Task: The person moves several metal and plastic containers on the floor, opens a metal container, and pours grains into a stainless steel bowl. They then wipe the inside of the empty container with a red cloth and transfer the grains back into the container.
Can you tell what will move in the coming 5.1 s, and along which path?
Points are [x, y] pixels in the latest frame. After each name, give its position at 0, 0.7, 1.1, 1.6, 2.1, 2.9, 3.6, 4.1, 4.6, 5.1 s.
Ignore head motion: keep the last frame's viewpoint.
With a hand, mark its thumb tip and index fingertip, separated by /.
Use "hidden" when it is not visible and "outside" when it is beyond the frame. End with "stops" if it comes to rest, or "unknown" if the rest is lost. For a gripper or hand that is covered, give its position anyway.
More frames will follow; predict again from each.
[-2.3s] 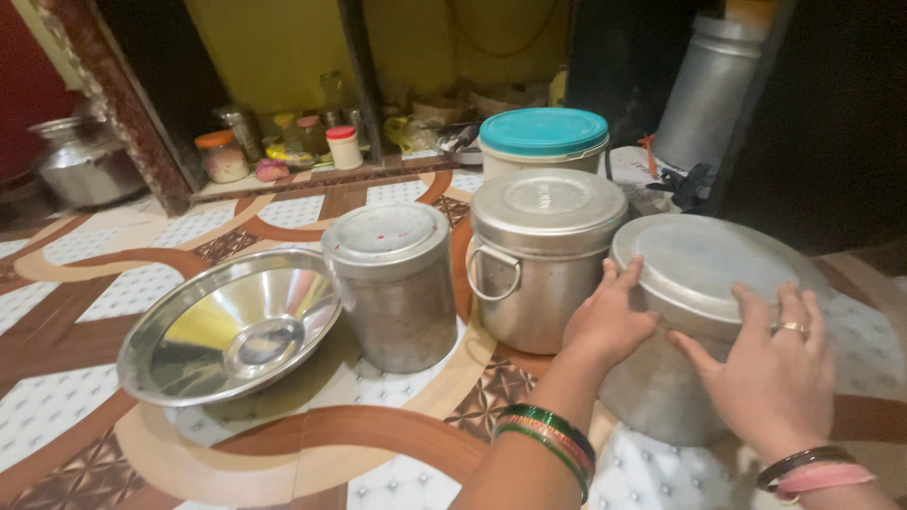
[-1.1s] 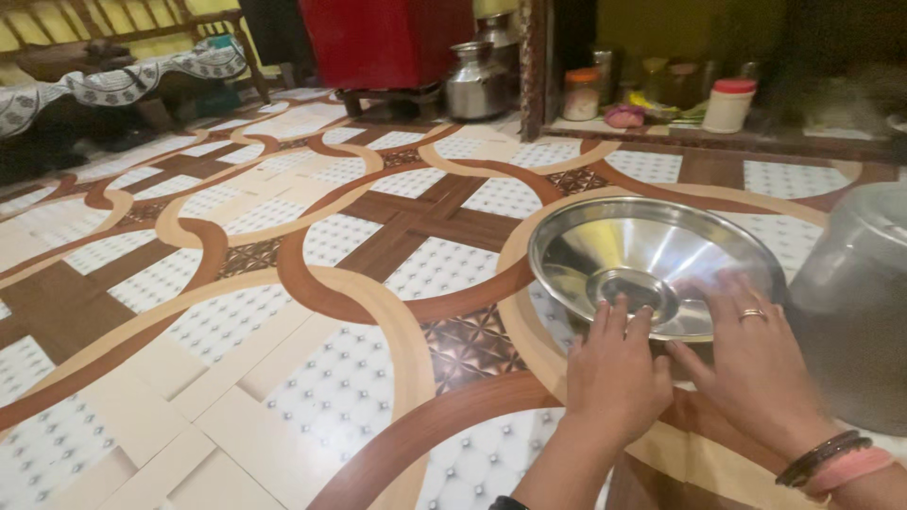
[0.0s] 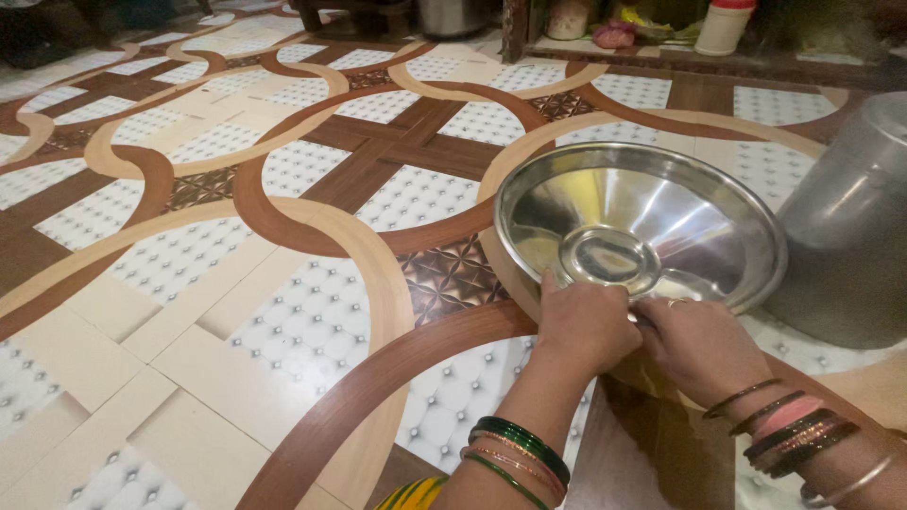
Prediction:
stainless steel bowl: [638, 229] [635, 238] [618, 236] [609, 236] stops
small metal canister: [850, 238] [850, 238] [868, 246] outside [906, 317] outside [901, 378] outside outside outside
round metal canister lid: [890, 125] [890, 125] outside outside outside outside outside outside outside outside
left hand: [626, 326]/[615, 316] [776, 319]/[722, 288] [731, 326]/[707, 304] [875, 235]/[845, 206] outside/[838, 189] outside/[836, 202] outside/[864, 208] outside/[860, 198] outside/[904, 217] outside/[892, 229]
right hand: [643, 321]/[639, 315] [827, 187]/[897, 109] [882, 183]/outside outside outside outside outside [830, 202]/[825, 208] [817, 203]/[836, 223] [862, 162]/[876, 195]

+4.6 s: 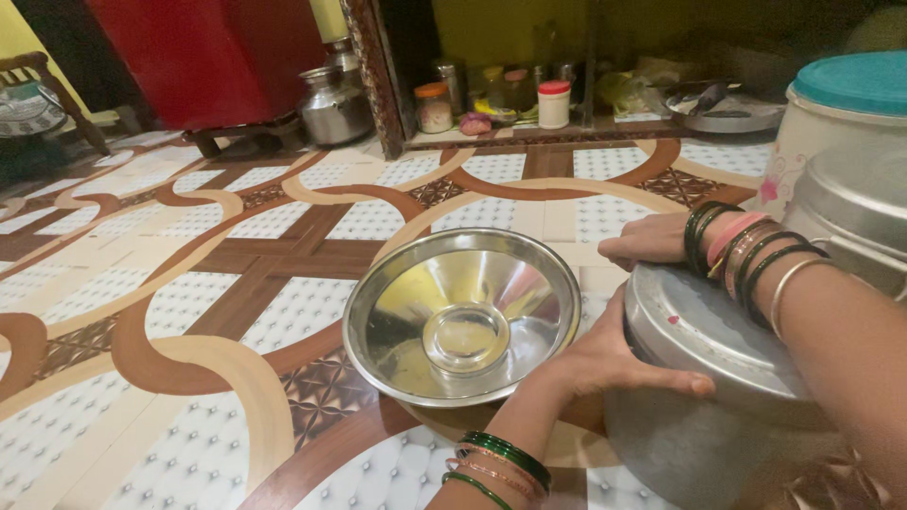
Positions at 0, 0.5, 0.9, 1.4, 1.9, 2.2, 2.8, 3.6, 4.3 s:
small metal canister: [709, 418] [716, 414] [714, 413] [731, 415] [736, 421] [741, 384] stops
round metal canister lid: [716, 326] [733, 320] [744, 314] [748, 306] [756, 286] [760, 282] [770, 298] [485, 312] [281, 400]
left hand: [706, 393]/[649, 271] [705, 395]/[647, 281] [682, 289]/[641, 276] [650, 280]/[628, 275] [651, 262]/[628, 251] [651, 247]/[624, 236] [600, 199]/[595, 218] [357, 274]/[372, 240] [156, 403]/[199, 384]
right hand: [614, 259]/[638, 270] [628, 224]/[653, 245] [693, 260]/[702, 240] [791, 275]/[824, 255] [791, 258]/[860, 231] [826, 232]/[870, 220] outside [598, 262]/[593, 269] [373, 347]/[395, 314]

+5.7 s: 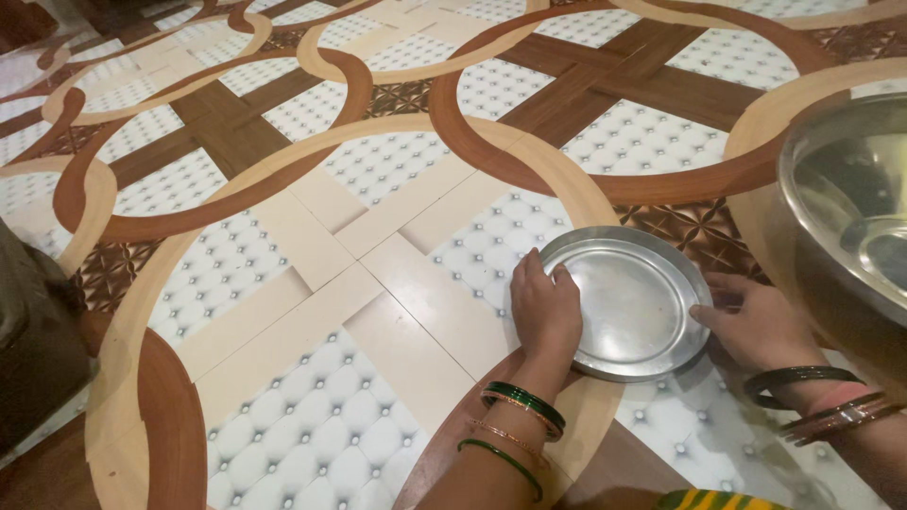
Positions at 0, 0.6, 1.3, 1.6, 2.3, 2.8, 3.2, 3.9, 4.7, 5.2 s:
round metal canister lid: [624, 303] [627, 331] stops
left hand: [559, 269]/[533, 253] outside unknown
right hand: [694, 311]/[710, 279] outside unknown

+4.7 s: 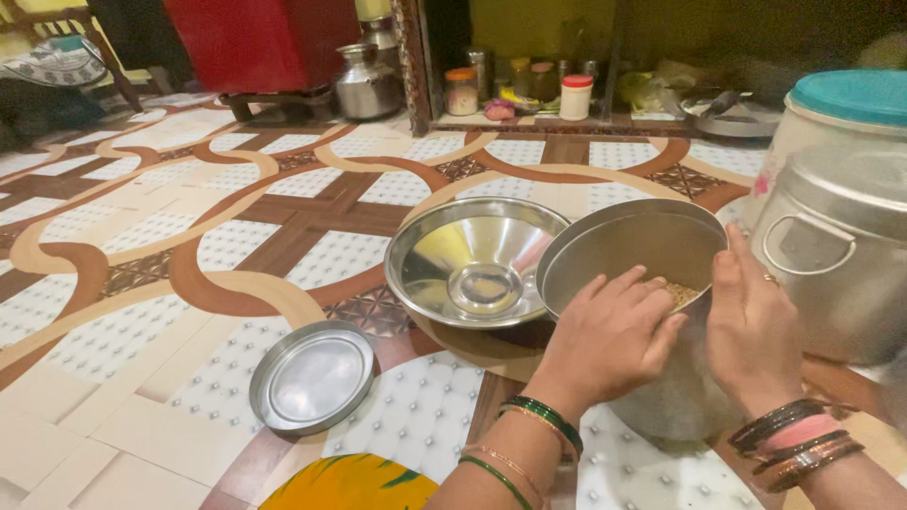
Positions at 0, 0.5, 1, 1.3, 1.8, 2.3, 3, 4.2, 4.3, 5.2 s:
small metal canister: [659, 323] [653, 312] [648, 306] [650, 309] [659, 319] [677, 305] [642, 271] [598, 261] [594, 263] [570, 241]
left hand: [677, 322]/[665, 307] [655, 303]/[652, 275] [652, 293]/[664, 251] [650, 293]/[669, 246] [675, 295]/[684, 251] [637, 242]/[642, 206] [550, 207]/[553, 184] [496, 236]/[506, 213] [494, 234]/[503, 210] [467, 218]/[475, 196]
right hand: [728, 254]/[729, 226] [751, 311]/[745, 318] [753, 335]/[735, 350] [754, 341]/[729, 341] [757, 374]/[736, 364] [796, 327]/[768, 330] [750, 251]/[744, 256] [670, 204]/[691, 206] [663, 199]/[689, 196] [628, 185]/[676, 168]

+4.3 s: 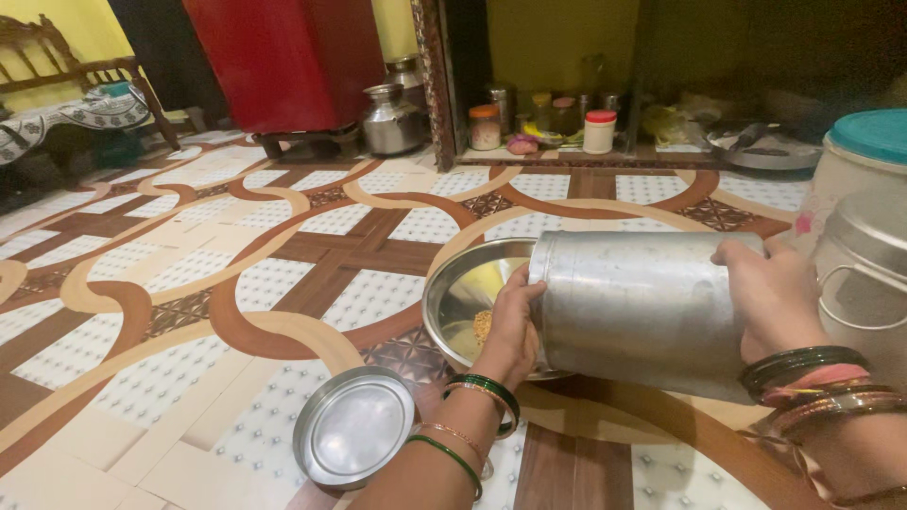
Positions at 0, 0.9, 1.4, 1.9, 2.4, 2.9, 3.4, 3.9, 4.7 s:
small metal canister: [646, 312] [620, 289] [608, 283] [600, 271] [595, 254] [597, 246] [605, 231] [604, 227] [641, 239]
left hand: [543, 283]/[550, 258] [515, 266]/[521, 243] [505, 263]/[510, 239] [497, 254]/[504, 233] [494, 249]/[498, 228] [499, 245]/[505, 228] [511, 243]/[513, 217] [517, 250]/[516, 235] [545, 250]/[536, 239]
right hand: [720, 251]/[745, 246] [683, 236]/[729, 217] [668, 230]/[715, 207] [658, 213]/[684, 200] [648, 193]/[684, 169] [650, 183]/[688, 155] [655, 170]/[695, 134] [623, 166]/[665, 120] [694, 178]/[735, 138]

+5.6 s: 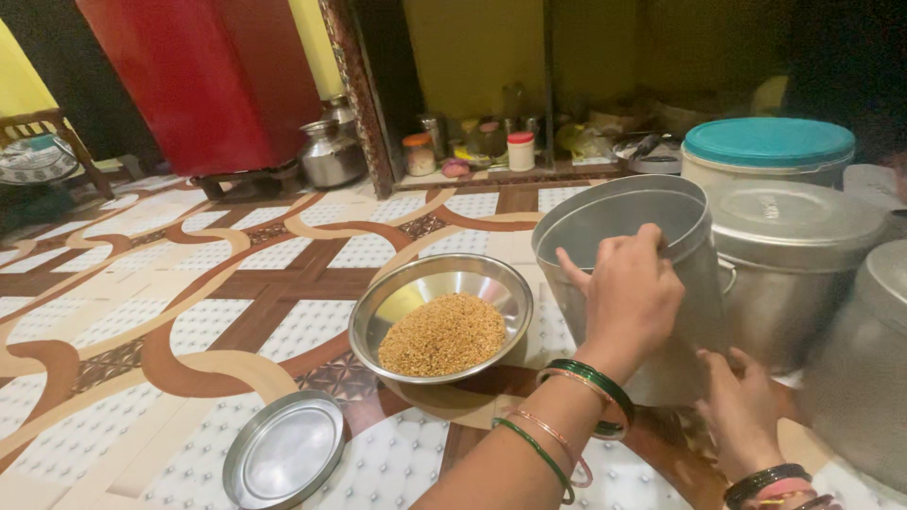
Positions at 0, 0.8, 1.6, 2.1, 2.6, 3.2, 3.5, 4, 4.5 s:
small metal canister: [641, 290] [622, 357] [612, 363] [612, 363] [612, 363] [612, 363] [612, 363] [612, 363] [629, 347]
red cloth: hidden hidden hidden outside outside outside outside [770, 367] [766, 362]
left hand: [663, 264]/[661, 248] [655, 361]/[656, 344] [763, 387]/[758, 336] outside outside outside outside [737, 309]/[723, 298] [668, 387]/[666, 362]
right hand: [706, 350]/[725, 349] [683, 404]/[682, 375] [774, 386]/[770, 365] outside outside outside outside [786, 337]/[791, 300] [800, 339]/[808, 308]

